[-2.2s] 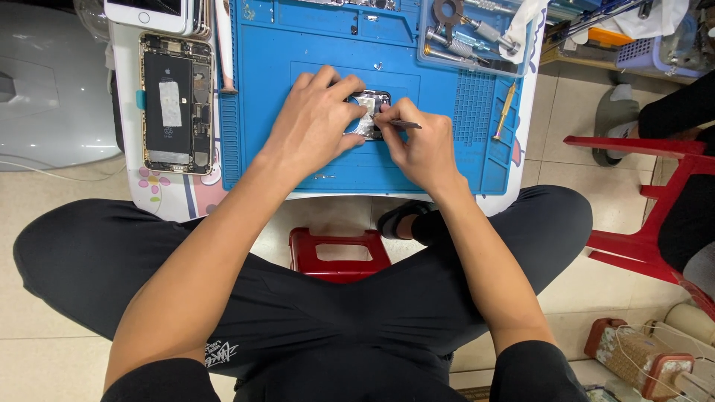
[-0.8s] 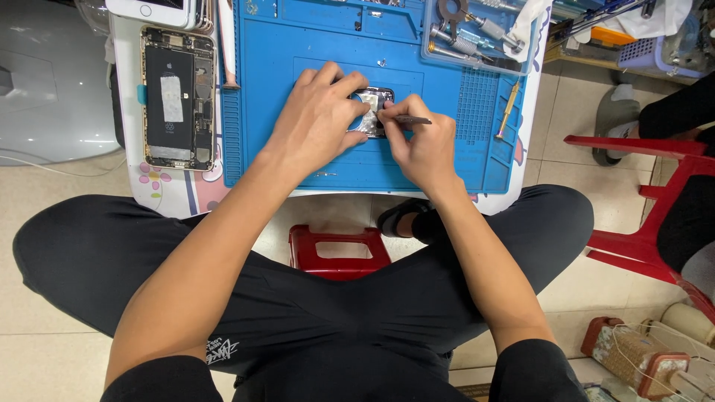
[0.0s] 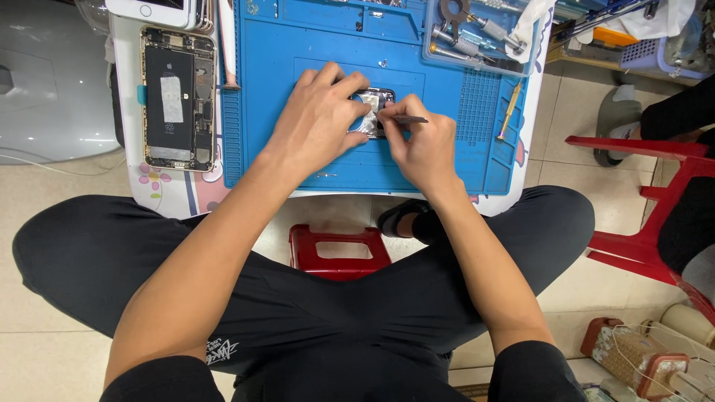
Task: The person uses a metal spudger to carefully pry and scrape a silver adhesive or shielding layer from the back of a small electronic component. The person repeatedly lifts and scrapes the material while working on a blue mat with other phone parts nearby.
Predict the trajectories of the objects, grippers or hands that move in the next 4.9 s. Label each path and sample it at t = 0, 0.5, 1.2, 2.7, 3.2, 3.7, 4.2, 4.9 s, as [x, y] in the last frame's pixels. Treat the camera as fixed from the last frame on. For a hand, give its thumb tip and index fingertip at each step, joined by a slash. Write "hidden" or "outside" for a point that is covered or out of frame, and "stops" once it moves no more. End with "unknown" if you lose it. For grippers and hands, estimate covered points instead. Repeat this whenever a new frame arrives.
curved metal tweezers: [404, 118] [403, 118] [403, 118] [403, 118] [418, 117] [409, 122] [407, 124] [419, 114]

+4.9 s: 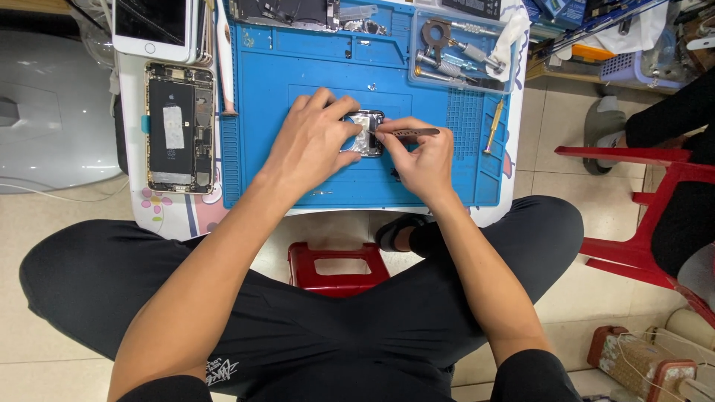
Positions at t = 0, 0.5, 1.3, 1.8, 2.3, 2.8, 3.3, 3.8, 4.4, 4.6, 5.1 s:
curved metal tweezers: [408, 133] [400, 142] [426, 127] [453, 123] [447, 125] [461, 119] [441, 120] [409, 141] [396, 147] stops
left hand: [351, 156]/[354, 136] [352, 156]/[354, 136] [381, 137]/[380, 137] [240, 23]/[251, 22] [252, 28]/[248, 19] [361, 153]/[362, 132] [357, 148]/[358, 137] [355, 149]/[357, 133] [359, 148]/[362, 123] stops
right hand: [383, 131]/[377, 129] [379, 134]/[374, 133] [400, 128]/[401, 126] [422, 122]/[423, 121] [414, 127]/[418, 127] [433, 113]/[418, 115] [453, 112]/[430, 108] [391, 137]/[389, 133] [383, 141]/[384, 138] stops

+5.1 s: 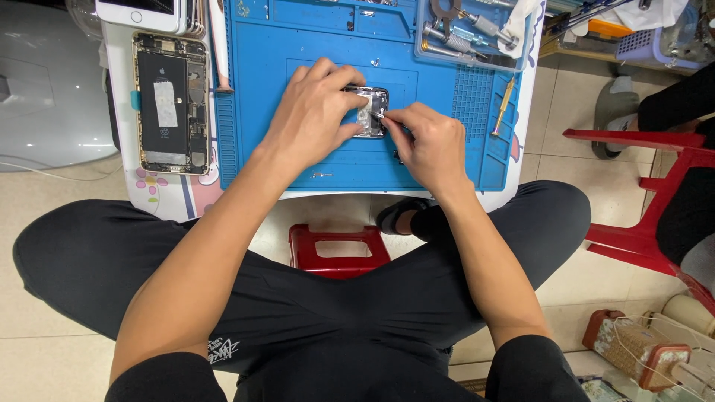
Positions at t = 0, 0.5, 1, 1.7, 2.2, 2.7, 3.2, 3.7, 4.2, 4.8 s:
curved metal tweezers: [400, 126] [401, 123] [399, 120] [422, 104] [416, 105] [405, 116] [423, 106] [416, 110] [417, 111] [432, 123]
left hand: [359, 129]/[363, 102] [370, 111]/[366, 107] [373, 102]/[370, 107] outside outside [384, 105]/[386, 108] [298, 3]/outside outside [310, 4]/outside [383, 88]/[382, 95]
right hand: [386, 119]/[386, 116] [392, 115]/[388, 121] [393, 113]/[388, 119] [426, 103]/[414, 104] [422, 105]/[409, 104] [401, 117]/[396, 107] [423, 109]/[415, 102] [416, 115]/[411, 103] [418, 110]/[419, 90] [487, 118]/[409, 108]

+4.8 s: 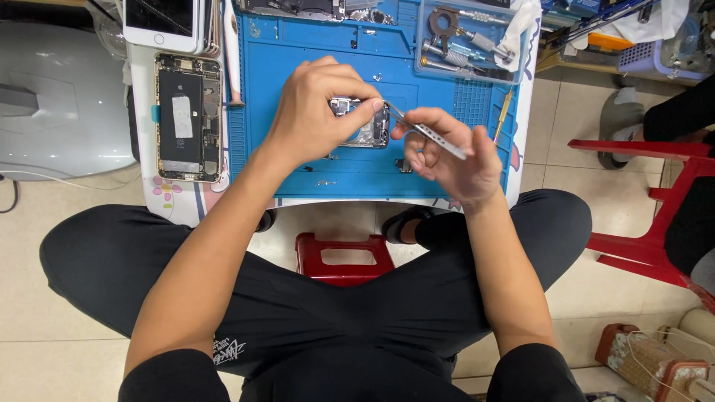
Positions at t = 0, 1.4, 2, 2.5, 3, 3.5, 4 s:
curved metal tweezers: [428, 132] [403, 132] stops
left hand: [382, 99]/[381, 106] [360, 127]/[363, 116] stops
right hand: [479, 127]/[407, 118] [385, 130]/[385, 133] [382, 126]/[388, 135] stops

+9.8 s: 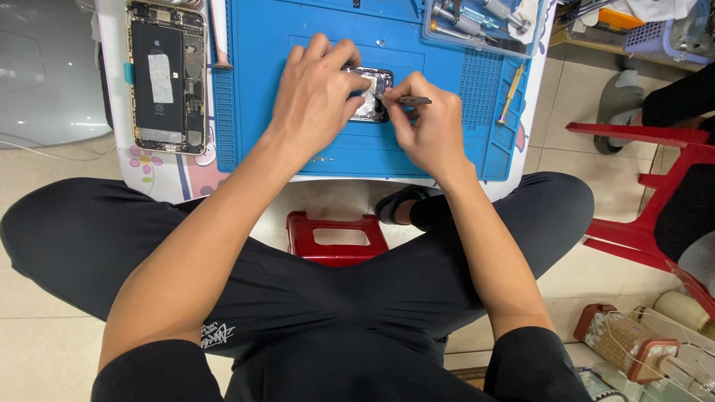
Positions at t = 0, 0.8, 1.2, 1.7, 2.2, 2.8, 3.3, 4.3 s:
curved metal tweezers: [408, 100] [406, 100] [410, 99] [411, 102] [405, 106] [434, 92] [456, 87] [412, 103]
left hand: [360, 97]/[366, 84] [361, 97]/[364, 85] [362, 97]/[366, 82] [361, 98]/[366, 83] [361, 98]/[365, 84] [379, 104]/[376, 95] outside [358, 131]/[364, 82]
right hand: [390, 97]/[394, 104] [389, 97]/[394, 104] [390, 95]/[394, 101] [391, 98]/[393, 102] [390, 100]/[390, 106] [400, 94]/[412, 95] [423, 88]/[436, 85] [392, 101]/[389, 107]

